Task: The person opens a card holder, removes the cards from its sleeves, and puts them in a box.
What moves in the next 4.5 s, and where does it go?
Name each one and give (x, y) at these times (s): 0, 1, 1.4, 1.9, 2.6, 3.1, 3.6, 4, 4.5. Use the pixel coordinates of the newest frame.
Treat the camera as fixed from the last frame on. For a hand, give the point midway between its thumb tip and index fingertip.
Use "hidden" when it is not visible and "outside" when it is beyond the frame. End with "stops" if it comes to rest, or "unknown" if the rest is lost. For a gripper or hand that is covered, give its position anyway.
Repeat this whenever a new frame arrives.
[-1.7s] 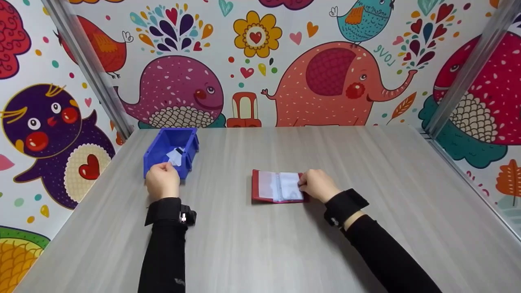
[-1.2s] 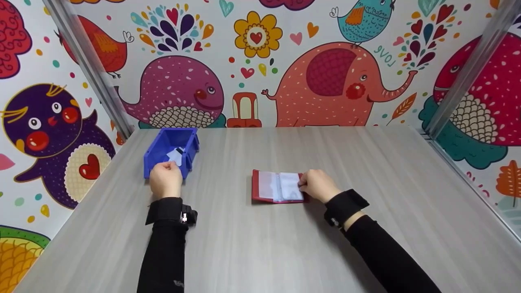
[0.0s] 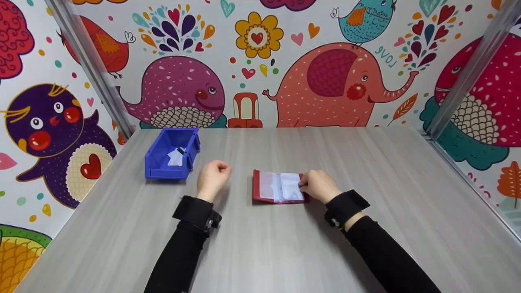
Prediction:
left hand: (228, 172) (261, 192) (260, 197) stops
right hand: (300, 190) (300, 191) (300, 191) (300, 190) (300, 190) (299, 179) (299, 178) (298, 180) (299, 182)

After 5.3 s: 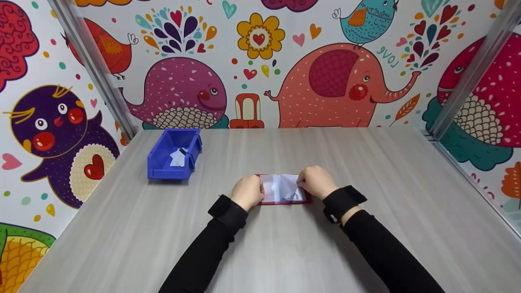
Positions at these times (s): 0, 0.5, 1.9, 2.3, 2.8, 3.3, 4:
left hand: (259, 198) (260, 198) (261, 196) (269, 193) (278, 188) (286, 190) (286, 192)

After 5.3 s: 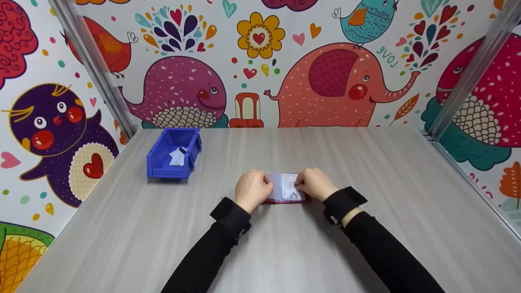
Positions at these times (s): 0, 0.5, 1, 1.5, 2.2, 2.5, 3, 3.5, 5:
left hand: (267, 189) (258, 191) stops

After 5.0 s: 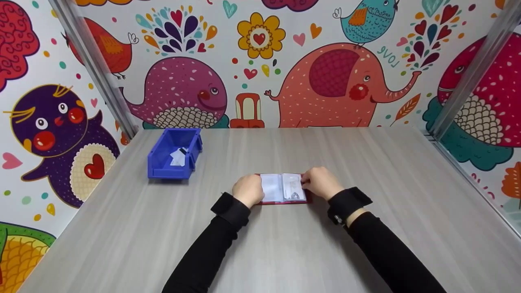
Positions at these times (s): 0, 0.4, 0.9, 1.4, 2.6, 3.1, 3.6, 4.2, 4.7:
left hand: (259, 194) (259, 194) (259, 194) (265, 193) (276, 195) (282, 197) (283, 198) (281, 198) (273, 196)

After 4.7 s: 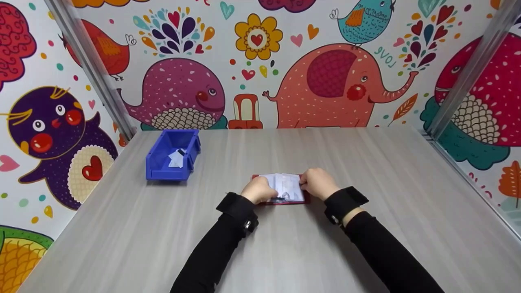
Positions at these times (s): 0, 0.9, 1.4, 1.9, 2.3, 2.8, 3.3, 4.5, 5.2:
white printed card: (285, 187) (274, 185) (261, 177) (230, 160) (208, 151) (182, 146) (166, 150) (177, 154) (177, 154)
left hand: (271, 197) (258, 192) (244, 189) (215, 175) (196, 170) (177, 171) (165, 173) (171, 170) (180, 169)

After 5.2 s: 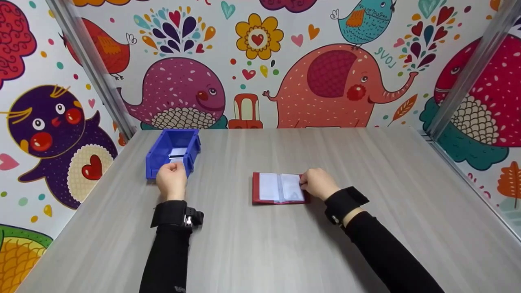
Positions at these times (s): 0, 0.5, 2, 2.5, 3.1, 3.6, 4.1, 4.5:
left hand: (180, 168) (197, 167) (258, 186) (260, 195) stops

